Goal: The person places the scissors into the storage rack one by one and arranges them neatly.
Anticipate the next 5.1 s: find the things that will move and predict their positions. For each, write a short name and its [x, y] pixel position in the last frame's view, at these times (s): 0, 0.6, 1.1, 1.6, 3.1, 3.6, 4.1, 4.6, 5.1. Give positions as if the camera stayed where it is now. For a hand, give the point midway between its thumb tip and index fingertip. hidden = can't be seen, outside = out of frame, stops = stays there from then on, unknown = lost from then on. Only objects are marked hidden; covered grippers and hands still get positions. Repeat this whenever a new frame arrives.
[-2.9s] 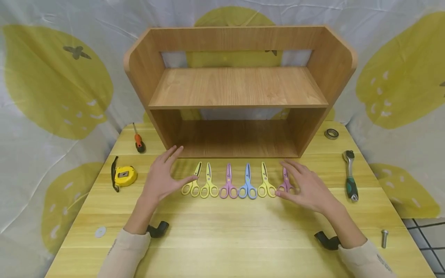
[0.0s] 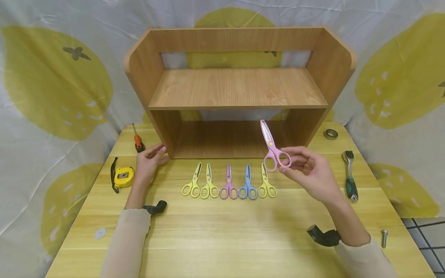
pink scissors: [273, 149] [240, 104] [204, 84] [182, 86] [172, 89] stops
right hand: [277, 161] [242, 113] [201, 89] [177, 88] [206, 98] [253, 133] [270, 169] [270, 186] [268, 192]

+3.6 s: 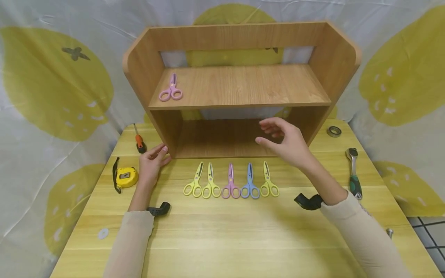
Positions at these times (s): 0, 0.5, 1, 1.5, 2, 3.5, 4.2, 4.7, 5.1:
yellow scissors: [268, 181] [268, 181] [268, 181] [268, 181] [268, 181] [270, 164] [256, 128] [231, 96] [215, 83]
right hand: [254, 132] [272, 168] [272, 185] [270, 191] [268, 192] [273, 173] [259, 138] [233, 104] [215, 89]

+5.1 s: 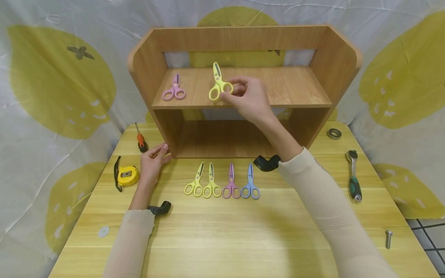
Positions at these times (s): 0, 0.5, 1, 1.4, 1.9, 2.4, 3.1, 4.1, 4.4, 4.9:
yellow scissors: [219, 83] [205, 83] [199, 87] stops
right hand: [218, 89] [201, 87] [196, 91] [196, 93] [206, 91] [239, 139] [252, 180] [248, 195] [248, 194] [253, 190]

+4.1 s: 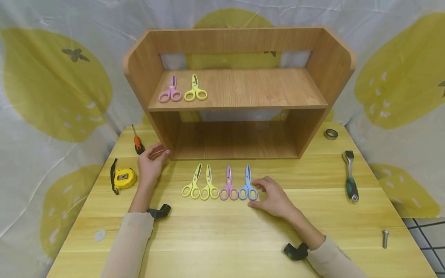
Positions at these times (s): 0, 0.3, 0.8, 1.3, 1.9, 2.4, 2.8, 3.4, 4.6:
blue scissors: [248, 184] [248, 184] [251, 183] [253, 177] [263, 147] [251, 103] [238, 85] [224, 83] [219, 88]
right hand: [245, 196] [246, 196] [250, 191] [253, 187] [265, 160] [251, 115] [235, 95] [221, 88] [219, 90]

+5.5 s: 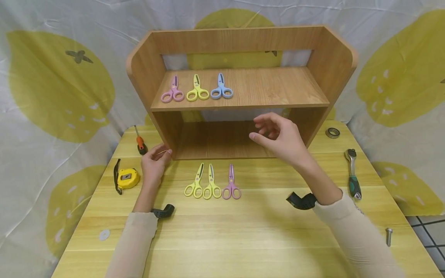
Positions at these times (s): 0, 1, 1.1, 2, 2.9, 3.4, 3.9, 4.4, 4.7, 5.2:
pink scissors: [232, 184] [232, 184] [232, 184] [232, 184] [234, 183] [240, 170] [252, 150] [262, 112] [261, 91] [253, 83]
right hand: [248, 130] [236, 184] [235, 185] [229, 194] [233, 190] [240, 178] [254, 161] [264, 124] [261, 100] [252, 88]

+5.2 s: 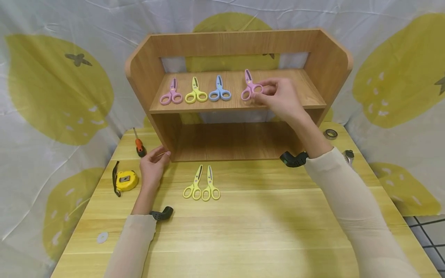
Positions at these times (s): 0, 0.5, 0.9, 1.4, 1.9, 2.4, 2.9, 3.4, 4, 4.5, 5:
yellow scissors: [210, 185] [210, 185] [210, 185] [210, 185] [210, 185] [210, 185] [210, 185] [210, 185] [210, 185] [215, 183] [223, 179]
right hand: [249, 90] [243, 91] [243, 94] [254, 95] [246, 139] [220, 175] [212, 187] [209, 191] [209, 193] [214, 190] [224, 184]

